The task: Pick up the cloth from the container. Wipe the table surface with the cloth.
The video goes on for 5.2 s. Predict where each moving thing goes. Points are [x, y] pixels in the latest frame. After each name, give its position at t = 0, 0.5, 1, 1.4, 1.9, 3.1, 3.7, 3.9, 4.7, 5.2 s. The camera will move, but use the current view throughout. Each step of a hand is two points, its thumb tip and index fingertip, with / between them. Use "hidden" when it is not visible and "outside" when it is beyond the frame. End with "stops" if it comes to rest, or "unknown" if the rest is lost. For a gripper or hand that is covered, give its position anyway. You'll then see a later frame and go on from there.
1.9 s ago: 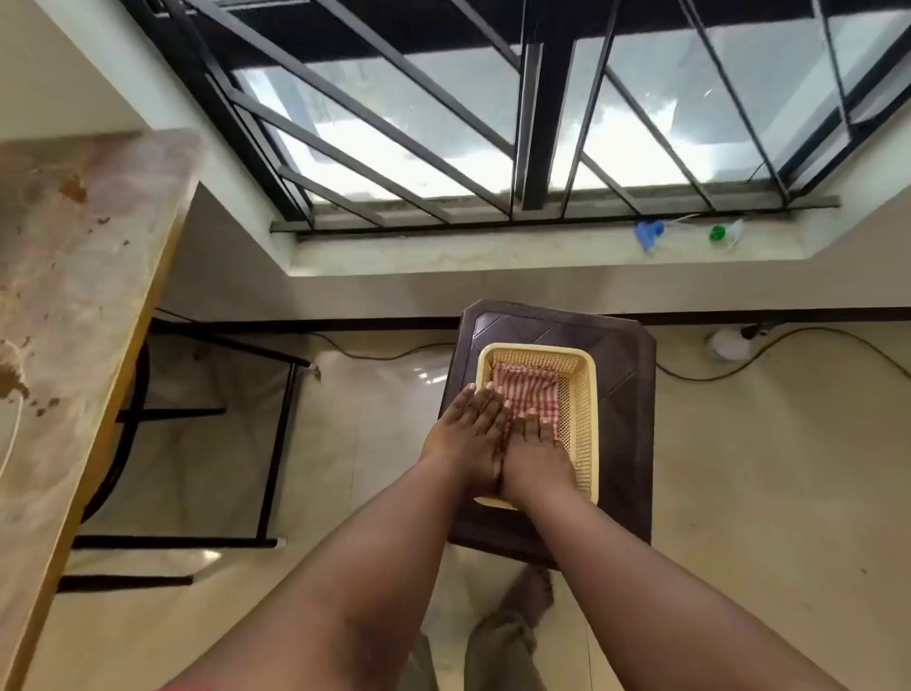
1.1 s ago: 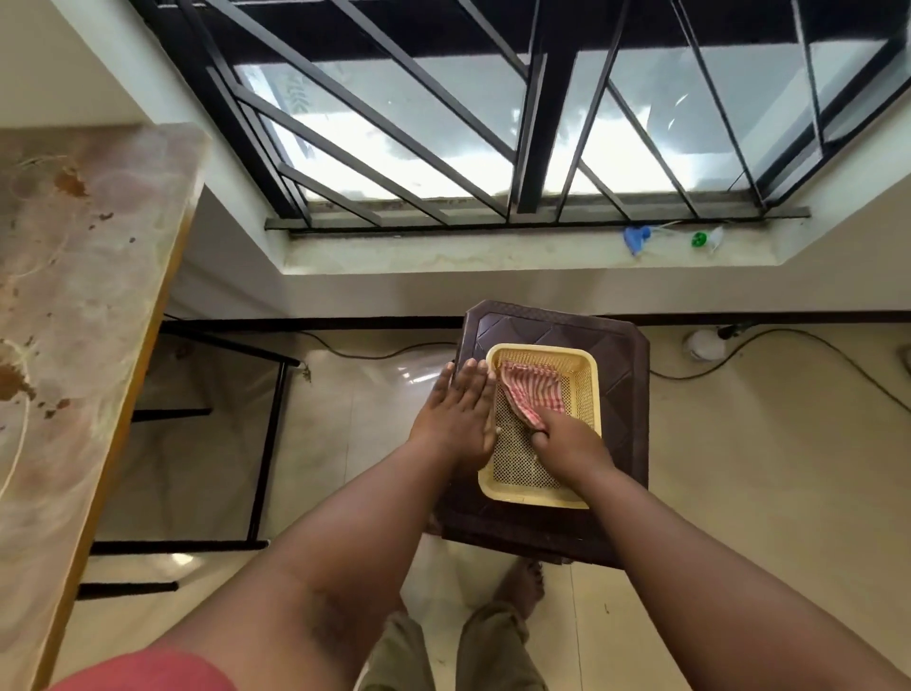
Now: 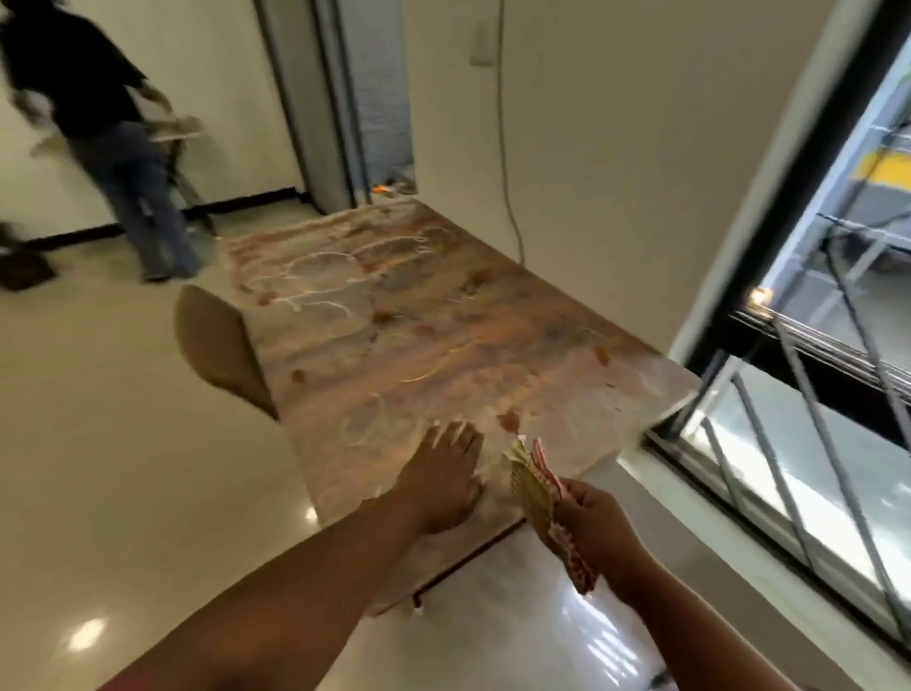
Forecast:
red and white checkered cloth: [548, 510] [395, 480] [360, 560] [394, 504] [417, 504] [495, 498] [533, 496] [554, 456] [599, 436] [625, 419]
left hand: [483, 474]/[479, 426] [315, 531]/[310, 483] [318, 487]/[325, 442] [336, 485]/[344, 446] [358, 473]/[360, 437] [425, 460]/[419, 424] [445, 457]/[441, 418] [452, 457]/[448, 419] [492, 408]/[474, 382] [523, 385]/[502, 362]
right hand: [550, 508]/[542, 512] [404, 504]/[395, 478] [384, 599]/[350, 582] [375, 533]/[374, 516] [409, 518]/[403, 502] [495, 547]/[472, 525] [527, 523]/[515, 515] [532, 464]/[529, 456] [608, 464]/[583, 451] [631, 447]/[612, 434]

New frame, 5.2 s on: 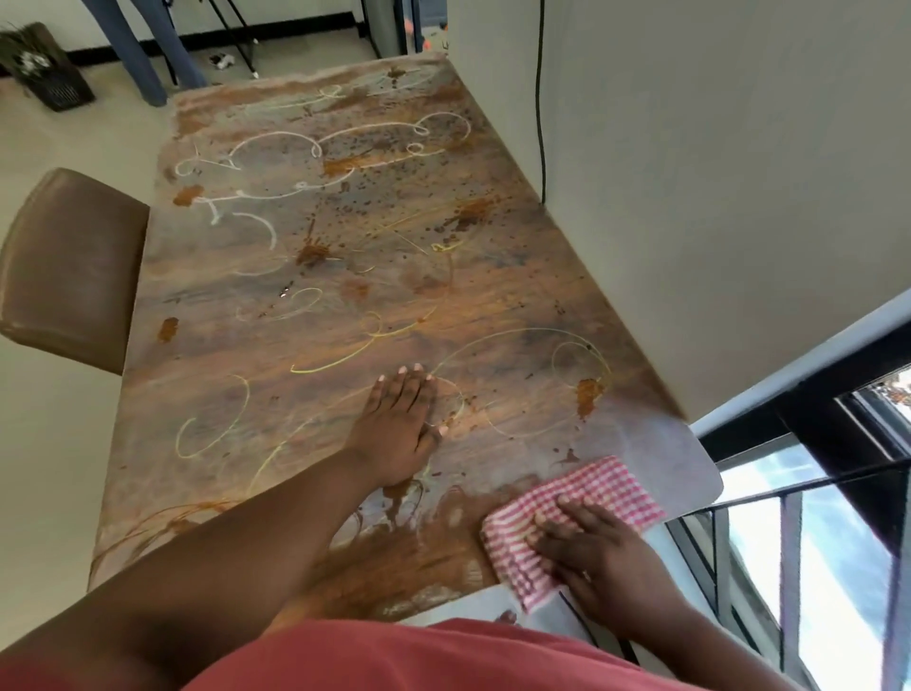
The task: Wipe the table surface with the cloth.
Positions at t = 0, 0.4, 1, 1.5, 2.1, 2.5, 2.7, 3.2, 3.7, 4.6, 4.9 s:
red and white checkered cloth: [565, 526] [553, 500] [478, 534] [543, 507] [653, 507] [671, 462] [691, 472] [644, 488] [515, 553] [147, 640] [121, 618]
left hand: [442, 421]/[429, 372] [477, 420]/[459, 355] [477, 421]/[442, 347] [476, 422]/[438, 350] [523, 428]/[525, 375] [493, 432]/[494, 380] [483, 435]/[484, 384] [429, 442]/[424, 390] [319, 486]/[315, 428] [88, 549]/[86, 496] [38, 600]/[34, 552]
right hand: [553, 576]/[533, 547] [519, 540]/[513, 527] [457, 601]/[451, 592] [516, 559]/[512, 549] [630, 545]/[621, 525] [639, 481]/[633, 459] [677, 492]/[664, 469] [613, 516]/[604, 492] [471, 578]/[471, 556] outside/[120, 671] [66, 675]/[94, 651]

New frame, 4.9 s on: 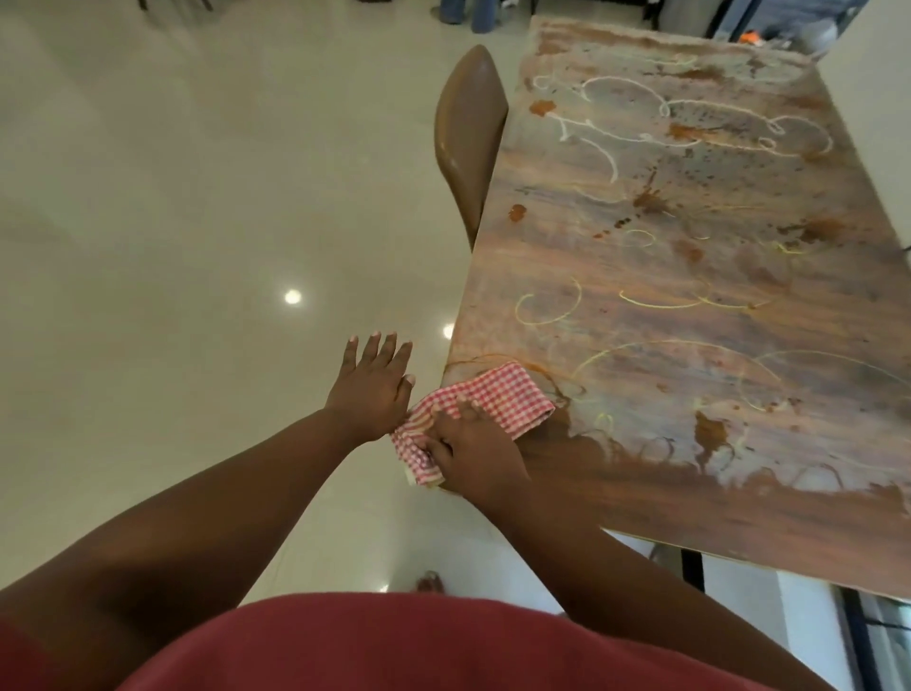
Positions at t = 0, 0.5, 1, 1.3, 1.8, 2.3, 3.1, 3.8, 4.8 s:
red and white checkered cloth: [468, 419] [495, 429] [545, 425] [552, 378] [640, 410] [708, 425] [880, 477] outside outside
left hand: [407, 373]/[404, 337] [408, 368]/[405, 331] [416, 356]/[414, 320] [476, 352]/[477, 315] [562, 347]/[553, 311] [610, 366]/[607, 323] [704, 372]/[700, 328] [733, 355]/[737, 320] [820, 367]/[785, 321]
right hand: [431, 437]/[434, 431] [468, 451]/[464, 441] [518, 455]/[513, 434] [517, 389]/[517, 371] [609, 423]/[599, 403] [681, 443]/[664, 411] [841, 495]/[823, 467] outside outside

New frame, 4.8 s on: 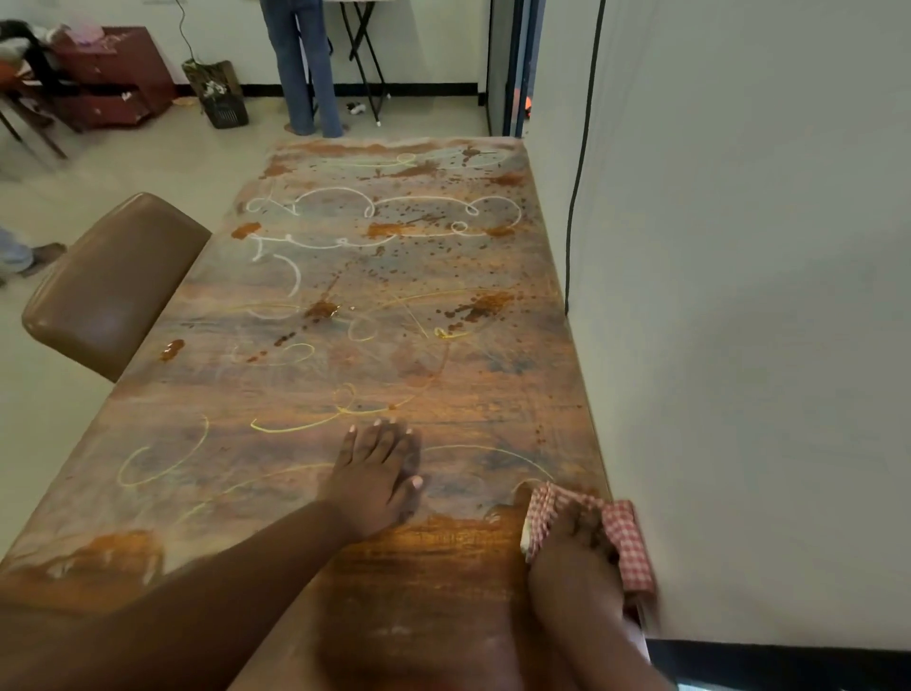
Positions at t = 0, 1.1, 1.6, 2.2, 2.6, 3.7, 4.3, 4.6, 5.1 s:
red and white checkered cloth: [587, 536] [448, 575] [420, 468] [457, 494] [558, 463] [522, 454] [452, 544] [269, 568] [270, 676]
left hand: [419, 473]/[408, 421] [336, 461]/[339, 415] [309, 463]/[317, 418] [323, 458]/[326, 410] [366, 442]/[360, 389] [285, 491]/[275, 435] [196, 495]/[206, 438] [150, 505]/[170, 449] [138, 509]/[163, 450]
right hand: [553, 539]/[579, 497] [401, 587]/[418, 542] [372, 486]/[394, 439] [419, 523]/[424, 482] [514, 466]/[533, 432] [480, 481]/[493, 438] [404, 541]/[437, 499] [209, 603]/[247, 575] [224, 678]/[261, 607]

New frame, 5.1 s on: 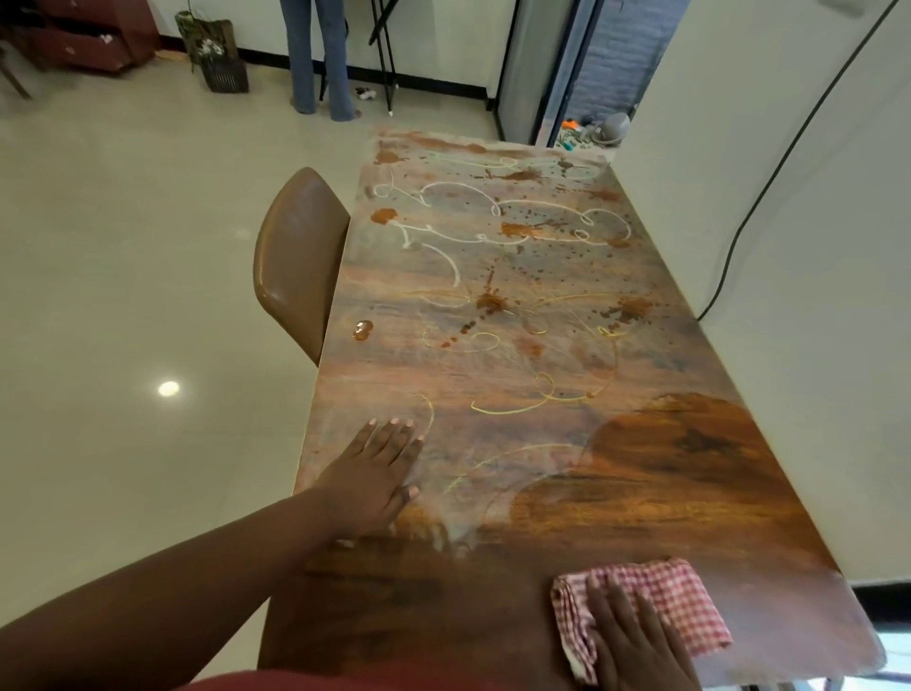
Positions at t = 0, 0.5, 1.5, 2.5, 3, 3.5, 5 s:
red and white checkered cloth: [638, 614] [529, 550] [376, 524] [336, 478] [360, 446] [364, 406] [589, 426]
left hand: [416, 481]/[421, 427] [440, 481]/[438, 426] [301, 443]/[317, 397] [259, 444]/[282, 386] [282, 435]/[296, 384] [262, 456]/[278, 393] [418, 446]/[410, 395]
right hand: [591, 620]/[581, 563] [502, 616]/[497, 582] [324, 567]/[343, 524] [288, 506]/[303, 465] [312, 466]/[328, 425] [321, 428]/[324, 391] [545, 420]/[559, 393]

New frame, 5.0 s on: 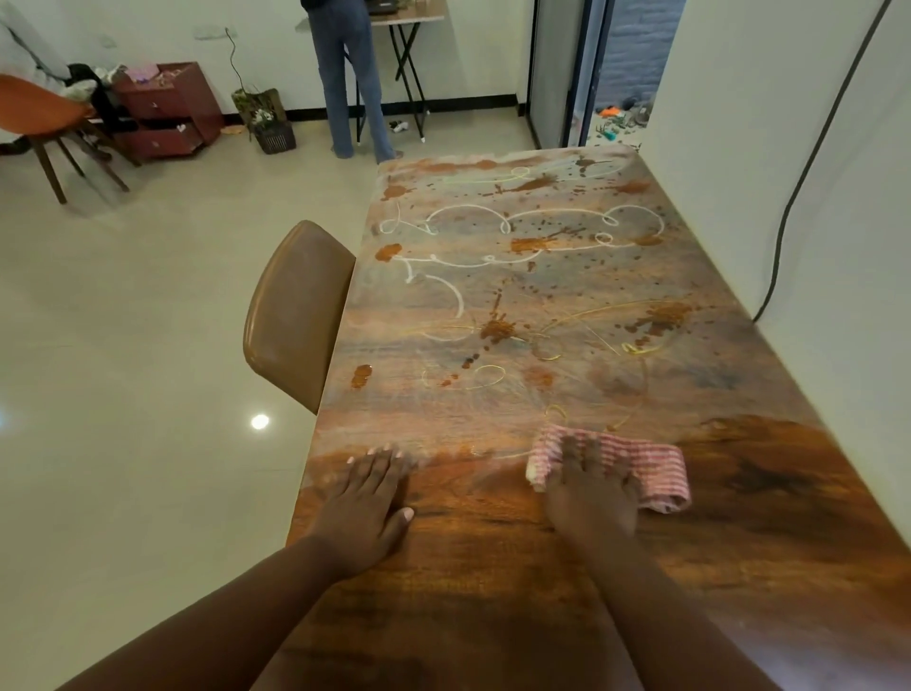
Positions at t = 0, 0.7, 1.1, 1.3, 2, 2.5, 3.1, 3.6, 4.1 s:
red and white checkered cloth: [608, 467] [512, 465] [470, 469] [357, 455] [337, 482] [344, 493] [321, 508] [336, 451] [358, 441]
left hand: [409, 502]/[398, 447] [342, 468]/[324, 428] [300, 463]/[304, 425] [275, 460]/[284, 422] [291, 473]/[306, 434] [276, 480]/[293, 438] [249, 471]/[278, 474] [317, 359]/[350, 332] [334, 366]/[384, 330]
right hand: [553, 463]/[571, 429] [469, 480]/[478, 443] [419, 472]/[442, 438] [313, 467]/[332, 429] [297, 505]/[310, 462] [300, 515]/[317, 473] [287, 502]/[325, 459] [297, 452]/[326, 420] [331, 420]/[364, 405]

